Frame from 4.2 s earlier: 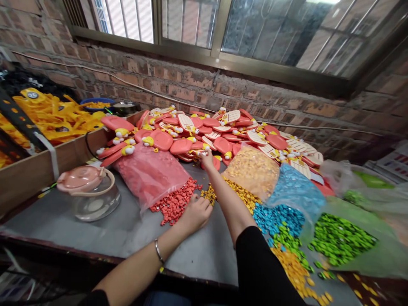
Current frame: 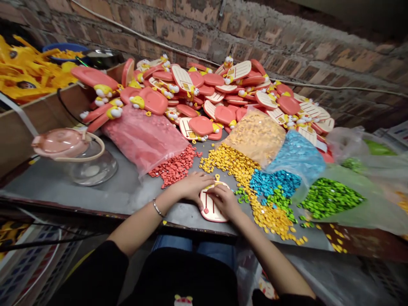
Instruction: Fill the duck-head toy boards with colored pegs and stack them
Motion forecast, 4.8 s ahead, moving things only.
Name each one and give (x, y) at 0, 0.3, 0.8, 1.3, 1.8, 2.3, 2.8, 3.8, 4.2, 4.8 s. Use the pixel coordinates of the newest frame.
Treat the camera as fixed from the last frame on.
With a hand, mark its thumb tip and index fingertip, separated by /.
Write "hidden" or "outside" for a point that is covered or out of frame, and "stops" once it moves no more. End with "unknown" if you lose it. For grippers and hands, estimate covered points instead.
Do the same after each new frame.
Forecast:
small red peg: (208, 194) (207, 207) stops
small red peg: hidden hidden hidden (193, 165) (236, 184) (242, 184) (240, 184) (227, 188) (224, 194) (231, 188)
left hand: (207, 209)/(218, 184) (208, 210)/(219, 184) (206, 221)/(220, 193) (203, 219)/(215, 184) (205, 218)/(218, 184) (206, 216)/(219, 184) (208, 216)/(220, 185) (211, 218)/(217, 184) (210, 223)/(208, 186) (209, 222)/(208, 189)
right hand: (210, 193)/(206, 194) (212, 198)/(210, 193) (177, 174)/(173, 166) (193, 166)/(192, 166) (237, 186)/(240, 185) (247, 184)/(244, 181) (244, 184)/(240, 179) (229, 189)/(225, 191) (224, 197)/(223, 193) (233, 195)/(233, 188)

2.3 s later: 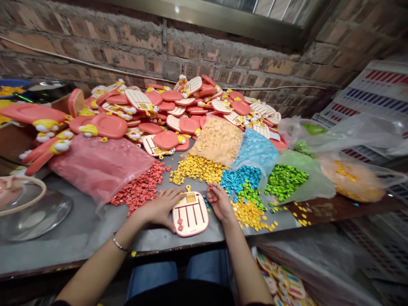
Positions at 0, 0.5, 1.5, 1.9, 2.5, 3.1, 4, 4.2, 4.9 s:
small red peg: (209, 189) (208, 189) (197, 196) (195, 203) (200, 196) (195, 195) (192, 202) (175, 206) (176, 218)
left hand: (178, 233)/(188, 195) (179, 232)/(189, 195) (183, 232)/(184, 196) (184, 238)/(175, 200) (183, 238)/(177, 203) (183, 237)/(182, 217) (181, 233)/(180, 219) (181, 234)/(180, 218) (182, 233)/(180, 210)
right hand: (211, 188)/(210, 186) (209, 189)/(206, 185) (199, 197)/(195, 200) (194, 207)/(193, 203) (201, 202)/(200, 195) (196, 194)/(195, 199) (192, 203)/(188, 200) (178, 206)/(173, 205) (181, 182)/(177, 182)

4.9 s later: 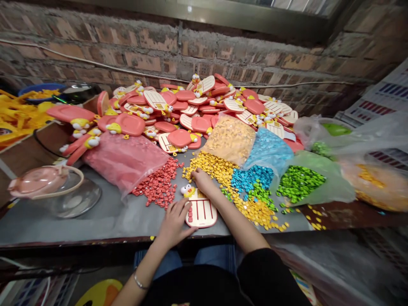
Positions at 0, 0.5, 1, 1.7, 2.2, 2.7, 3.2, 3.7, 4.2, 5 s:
small yellow peg: (192, 176) (209, 191) (209, 191) (208, 192) (198, 201) hidden hidden hidden hidden (199, 220)
small yellow peg: hidden hidden hidden hidden hidden hidden (227, 187) (225, 189) (210, 194) (210, 193)
left hand: (195, 224)/(193, 204) (200, 224)/(198, 208) (202, 225)/(198, 204) (201, 224)/(199, 205) (201, 226)/(199, 203) (201, 224)/(199, 208) (201, 225)/(199, 217) (201, 225)/(200, 216) (201, 226)/(200, 216) (203, 224)/(199, 211)
right hand: (194, 178)/(190, 178) (211, 190)/(207, 190) (209, 194)/(205, 193) (210, 193)/(206, 196) (201, 202)/(197, 205) (229, 188)/(225, 188) (227, 189)/(225, 193) (225, 188)/(222, 189) (211, 197)/(208, 201) (223, 187)/(217, 188)

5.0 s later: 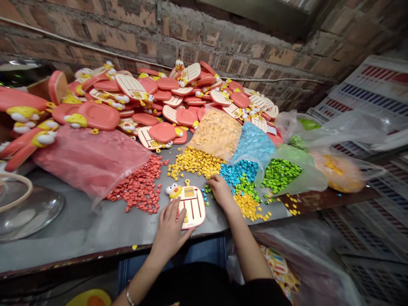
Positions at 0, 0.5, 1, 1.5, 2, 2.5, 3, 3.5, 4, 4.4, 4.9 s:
small yellow peg: (198, 192) (198, 191) (187, 217) stops
small yellow peg: hidden hidden hidden hidden hidden hidden (207, 184) (197, 196) (186, 211) stops
right hand: (211, 183)/(205, 185) (197, 192)/(193, 194) (190, 201)/(187, 206) (186, 207)/(181, 193) (213, 188)/(208, 185) (218, 188)/(214, 189) (208, 185)/(205, 184) (197, 197)/(196, 201) (188, 203)/(183, 198) (202, 191)/(200, 187) (198, 194)/(196, 195)

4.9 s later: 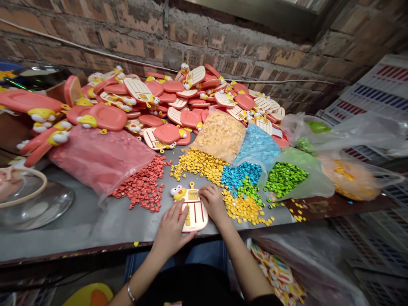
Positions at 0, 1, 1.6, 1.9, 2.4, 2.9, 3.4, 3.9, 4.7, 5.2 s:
small blue peg: (200, 194) (201, 202) (195, 214) (195, 216) (195, 216) (195, 221) stops
small blue peg: hidden hidden hidden hidden (207, 196) (208, 194) (202, 194) (197, 215) stops
left hand: (192, 228)/(189, 206) (192, 228)/(189, 207) (191, 226)/(188, 207) (191, 226)/(188, 206) (192, 226)/(189, 205) (191, 228)/(197, 215) (192, 228)/(197, 213) (192, 226)/(193, 207) (192, 226)/(195, 210) (192, 227)/(196, 212)
right hand: (199, 194)/(197, 195) (203, 207)/(196, 203) (200, 215)/(195, 215) (207, 197)/(206, 198) (209, 197)/(204, 198) (210, 195)/(204, 195) (204, 194)/(200, 197) (198, 206)/(197, 210) (200, 195)/(198, 197) (203, 201)/(200, 206)

